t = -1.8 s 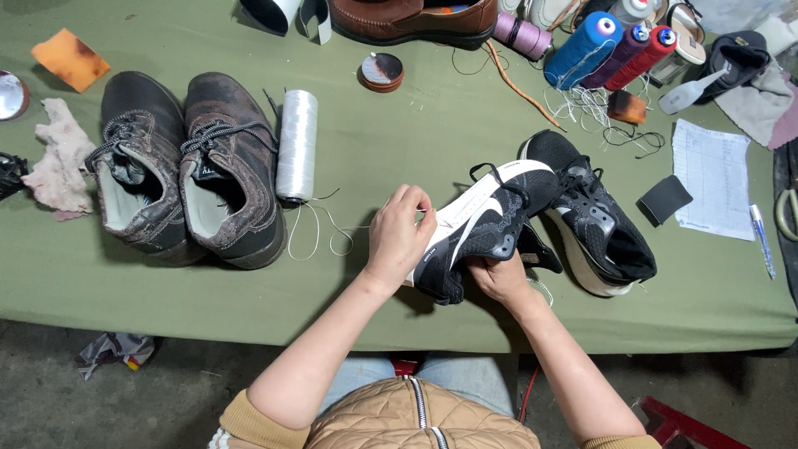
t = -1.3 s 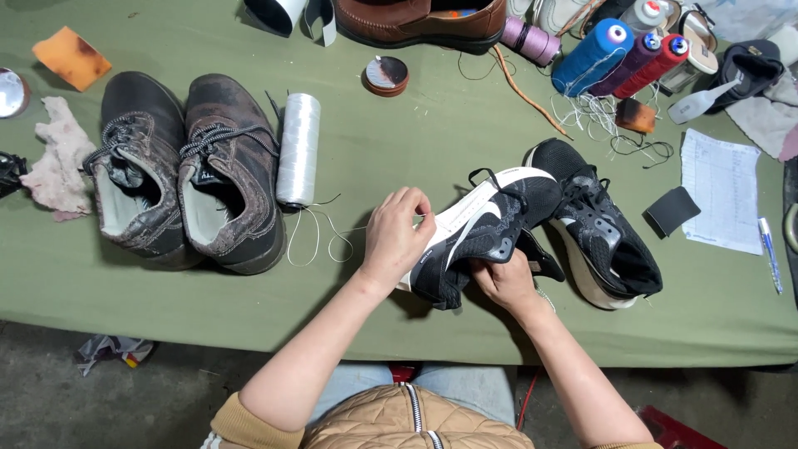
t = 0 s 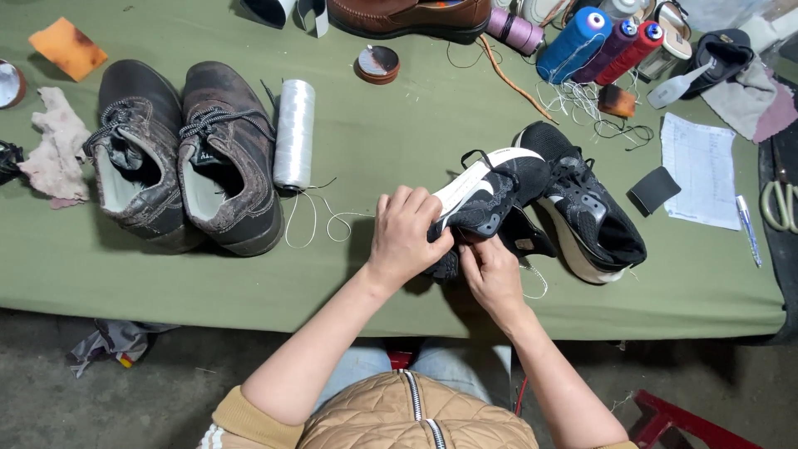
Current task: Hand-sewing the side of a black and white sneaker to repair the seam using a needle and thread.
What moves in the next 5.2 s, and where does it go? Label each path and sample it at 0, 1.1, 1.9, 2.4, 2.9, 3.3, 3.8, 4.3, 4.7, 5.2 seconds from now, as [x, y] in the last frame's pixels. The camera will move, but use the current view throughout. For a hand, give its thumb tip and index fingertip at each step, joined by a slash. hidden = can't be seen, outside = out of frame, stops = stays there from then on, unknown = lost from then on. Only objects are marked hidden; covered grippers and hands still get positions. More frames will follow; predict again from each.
black and white sneaker: [480, 206] [483, 203] [449, 187] [462, 178] [460, 187] [453, 188] [443, 189] stops
wooden-handled sewing awl: hidden hidden [523, 254] [555, 260] stops
white sewing thread: [349, 216] [349, 216] [349, 216] [422, 280] [449, 237] [492, 177] [484, 146] [430, 148] [445, 155] [471, 216]
left hand: [448, 233]/[430, 224] [436, 216]/[425, 209] [415, 208]/[398, 186] [461, 194]/[477, 192] [450, 183]/[457, 179] [434, 175]/[440, 173] [440, 184]/[458, 148] [408, 137]/[406, 119] [387, 116]/[397, 66] [340, 151]/[343, 156]
right hand: [460, 245]/[464, 245] [455, 248]/[456, 242] [522, 266]/[525, 252] [433, 297]/[439, 291] [512, 250]/[507, 255] [596, 158]/[600, 148] [577, 106]/[570, 106] [508, 139]/[517, 122] [500, 187]/[483, 220] [520, 238]/[509, 239]

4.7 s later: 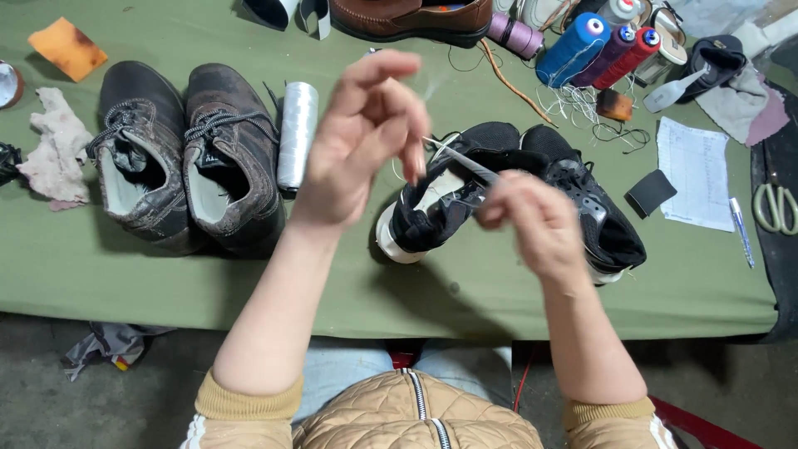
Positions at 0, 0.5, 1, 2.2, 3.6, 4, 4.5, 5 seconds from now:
black and white sneaker: [443, 190] [443, 190] [457, 200] [447, 200] [442, 201] [460, 235] [460, 232] [454, 211]
wooden-handled sewing awl: [560, 260] [560, 260] [560, 260] [560, 260] [573, 280] [652, 328] [709, 296] [473, 240]
white sewing thread: [455, 156] [477, 217] [390, 197] [385, 207] [489, 231] [562, 293] [365, 231] [365, 231]
left hand: [403, 117]/[414, 69] [345, 152]/[348, 157] [296, 139]/[313, 156] [301, 147]/[311, 159] [400, 221]/[396, 214] [405, 213]/[425, 202] [416, 218]/[423, 196] [391, 216]/[408, 194]
right hand: [509, 188]/[490, 220] [524, 238]/[512, 239] [562, 204]/[560, 223] [526, 207]/[524, 223] [575, 289]/[575, 281] [652, 341]/[646, 322] [706, 308]/[697, 293] [469, 261]/[465, 240]

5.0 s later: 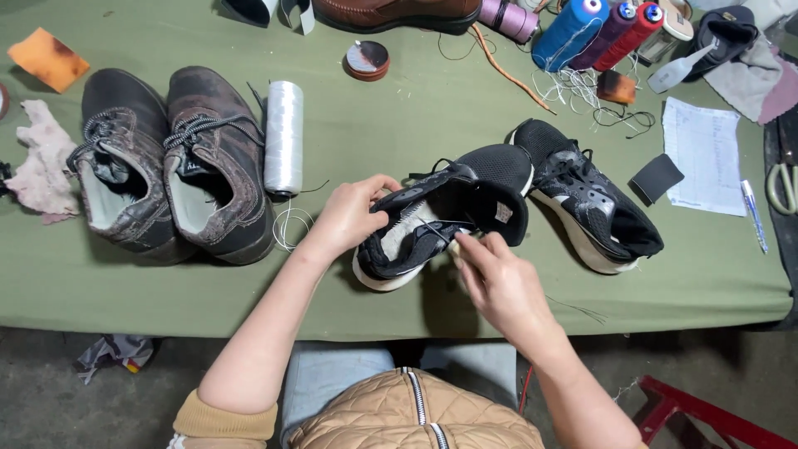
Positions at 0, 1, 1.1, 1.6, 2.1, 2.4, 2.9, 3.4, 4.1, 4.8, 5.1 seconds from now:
black and white sneaker: [443, 212] [465, 227] [470, 232] [478, 239] [474, 240] [475, 238] [471, 233] [465, 226] [467, 223] [467, 216] [460, 212]
wooden-handled sewing awl: [456, 247] [487, 282] [493, 288] [495, 291] [489, 291] [486, 289] [473, 285] [467, 278] [472, 263] [464, 249] [473, 263]
left hand: [379, 218]/[397, 194] [437, 287]/[429, 267] [441, 291]/[436, 272] [441, 290]/[440, 273] [438, 279]/[437, 265] [437, 282]/[436, 266] [440, 280]/[441, 265] [433, 271]/[432, 255] [432, 262]/[421, 246] [419, 241]/[410, 231] [423, 247]/[416, 232]
right hand: [461, 263]/[456, 241] [483, 286]/[477, 269] [488, 294]/[485, 277] [487, 291]/[487, 281] [482, 289]/[482, 280] [478, 289]/[479, 279] [470, 289]/[473, 274] [464, 284]/[467, 267] [470, 269]/[470, 252] [459, 253]/[457, 236] [472, 272]/[475, 258]

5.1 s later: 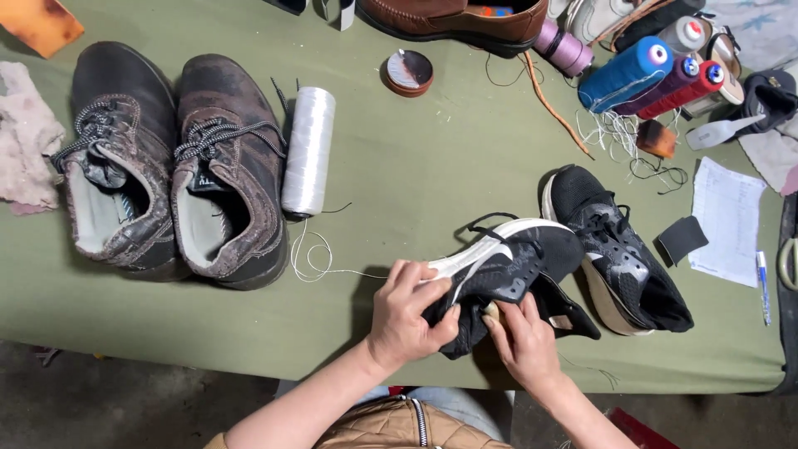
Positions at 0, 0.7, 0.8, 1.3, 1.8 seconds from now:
black and white sneaker: [501, 272] [500, 266] [497, 263] [497, 253] [494, 249]
wooden-handled sewing awl: [493, 311] [493, 310] [492, 308] [482, 293] [484, 287]
left hand: [456, 304]/[448, 283] [460, 295]/[451, 282] [460, 294]/[449, 283] [448, 279]/[442, 270] [448, 274]/[439, 268]
right hand: [490, 318]/[494, 303] [489, 313]/[496, 301] [487, 311]/[495, 299] [480, 297]/[484, 278] [480, 294]/[477, 275]

